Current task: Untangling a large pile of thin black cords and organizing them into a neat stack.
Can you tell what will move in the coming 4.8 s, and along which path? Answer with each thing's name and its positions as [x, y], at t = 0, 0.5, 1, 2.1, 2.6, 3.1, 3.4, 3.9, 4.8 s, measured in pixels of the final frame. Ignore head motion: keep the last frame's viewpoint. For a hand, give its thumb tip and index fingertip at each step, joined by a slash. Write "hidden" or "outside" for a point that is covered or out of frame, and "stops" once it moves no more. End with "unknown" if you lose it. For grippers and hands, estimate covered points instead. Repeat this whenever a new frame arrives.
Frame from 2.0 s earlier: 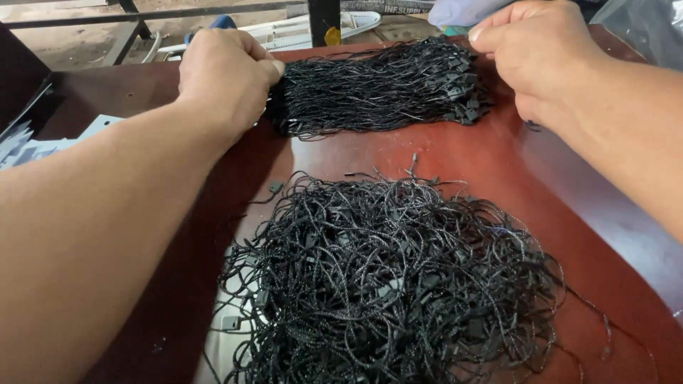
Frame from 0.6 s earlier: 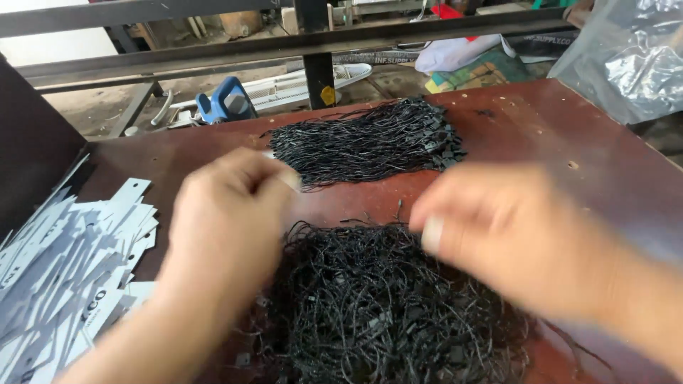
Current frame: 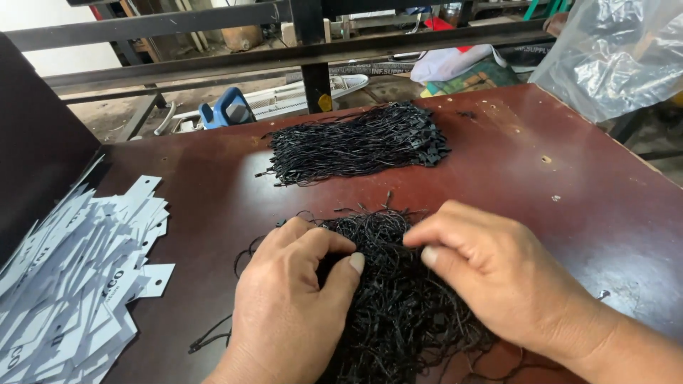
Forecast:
thin black tag cord: hidden [437, 235] [449, 228] [446, 229] [449, 226] [451, 228] [451, 225] [453, 226] [460, 229]
right hand: [428, 253]/[407, 247] [456, 226]/[445, 223] [468, 215]/[442, 211] [463, 216]/[445, 213] [466, 215]/[442, 208] [462, 219]/[447, 210] [469, 215]/[443, 209] [463, 209]/[459, 216] [470, 212]/[450, 200]

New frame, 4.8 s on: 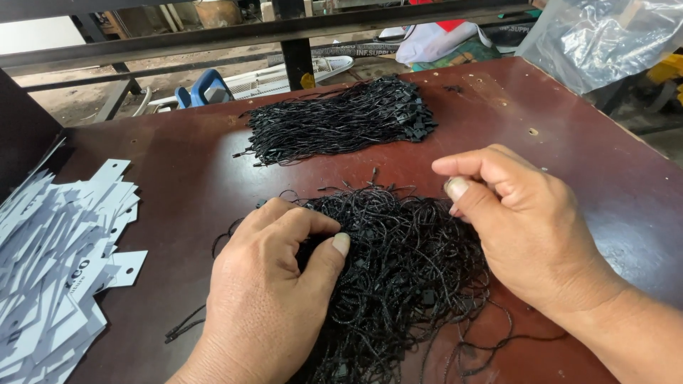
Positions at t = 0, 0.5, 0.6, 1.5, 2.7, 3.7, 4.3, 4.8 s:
thin black tag cord: [446, 203] [447, 206] [446, 205] [451, 185] [414, 150] [355, 184] [347, 142] [339, 97]
left hand: [340, 240]/[337, 240] [339, 241]/[338, 240] [337, 240]/[338, 242] [363, 205]/[322, 180] [340, 204]/[344, 215] [253, 186]/[248, 216] [246, 155]/[245, 175] [250, 110]/[249, 122]
right hand: [456, 185]/[436, 173] [459, 185]/[438, 184] [460, 183]/[444, 182] [471, 111]/[458, 117] [481, 95]/[487, 105] [452, 180]/[453, 189] [450, 124]/[440, 128] [424, 78]/[424, 81]

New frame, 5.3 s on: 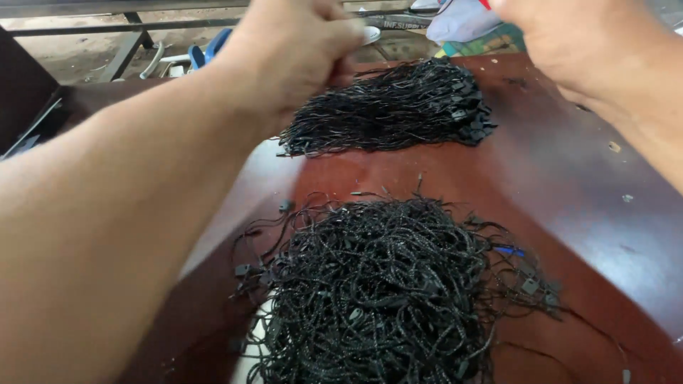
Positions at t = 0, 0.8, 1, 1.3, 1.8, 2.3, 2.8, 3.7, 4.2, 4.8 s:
thin black tag cord: [427, 19] [384, 75] [377, 76] [332, 89] [332, 89] [351, 95] [358, 79] [377, 63] [386, 79] [406, 69]
left hand: [365, 31]/[358, 54] [281, 90]/[284, 94] [285, 94]/[280, 80] [276, 107]/[268, 89] [279, 112]/[283, 102] [286, 108]/[290, 95] [353, 97]/[344, 67] [306, 85]/[304, 91] [290, 106]/[297, 112] [316, 93]/[321, 94]

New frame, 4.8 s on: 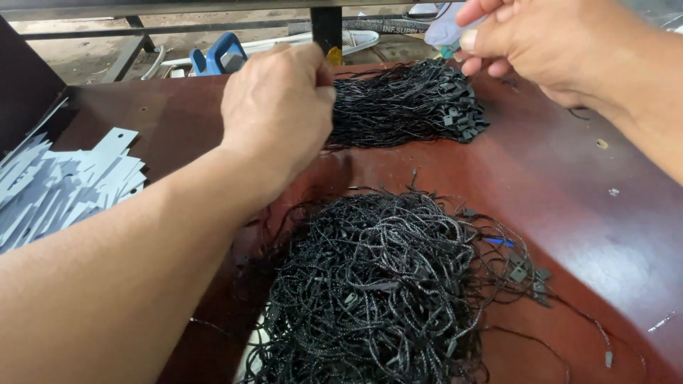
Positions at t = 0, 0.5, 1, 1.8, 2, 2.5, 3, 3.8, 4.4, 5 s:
thin black tag cord: [403, 67] [459, 31] [396, 25] hidden hidden hidden hidden hidden hidden hidden
thin black tag cord: hidden hidden hidden hidden hidden [432, 148] [432, 148] [427, 150] [438, 129] [453, 122]
left hand: [317, 89]/[321, 91] [414, 36]/[398, 42] [308, 37]/[307, 49] [327, 131]/[327, 128] [317, 126]/[323, 125] [349, 221]/[345, 222] [341, 215]/[340, 222] [407, 154]/[407, 137] [412, 161]/[398, 148] [398, 129]/[397, 119]

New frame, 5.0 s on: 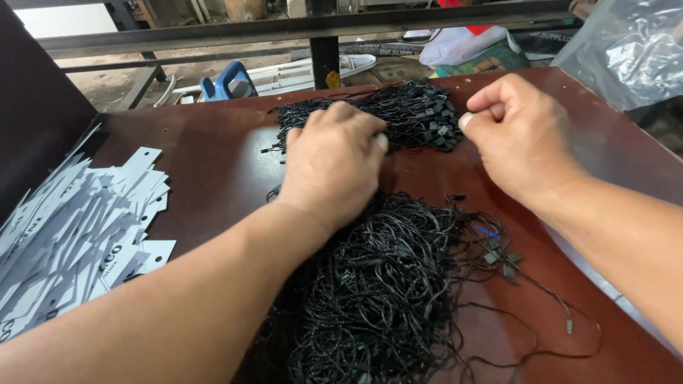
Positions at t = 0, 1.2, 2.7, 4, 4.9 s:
thin black tag cord: [427, 131] [480, 93] [459, 110] [373, 116] hidden
left hand: [381, 138]/[381, 130] [444, 142]/[431, 170] [412, 62]/[394, 98] [292, 123]/[294, 132] [239, 121]/[248, 98]
right hand: [467, 119]/[470, 113] [514, 45]/[517, 24] [471, 172]/[461, 177] [452, 103]/[451, 105] [490, 111]/[484, 105]

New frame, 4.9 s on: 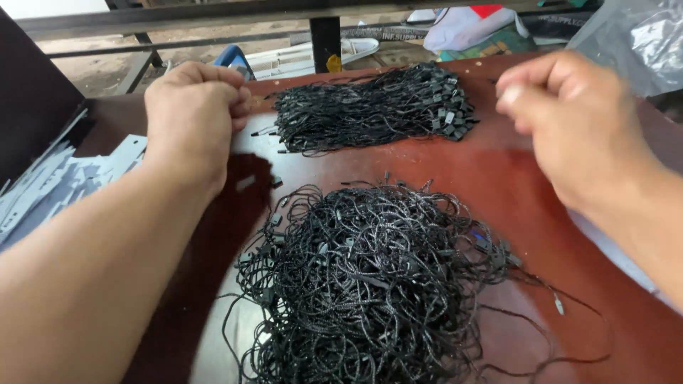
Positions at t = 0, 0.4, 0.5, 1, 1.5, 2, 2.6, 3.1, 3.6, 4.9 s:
thin black tag cord: hidden hidden hidden hidden [413, 204] [441, 191] [438, 191] [440, 186] [479, 149] [485, 181]
left hand: [233, 111]/[243, 85] [351, 200]/[354, 200] [349, 205]/[355, 206] [343, 201]/[348, 201] [341, 198]/[347, 202] [333, 195]/[343, 207] [364, 199]/[353, 206] [363, 167]/[355, 192] [439, 167]/[425, 188] [450, 219]/[444, 235]
right hand: [508, 99]/[501, 93] [478, 216]/[463, 208] [480, 217]/[464, 213] [402, 182]/[390, 180] [418, 187]/[416, 198] [454, 156]/[435, 159] [451, 164]/[442, 161] [450, 158]/[441, 149] [524, 43]/[528, 61] [538, 154]/[525, 169]

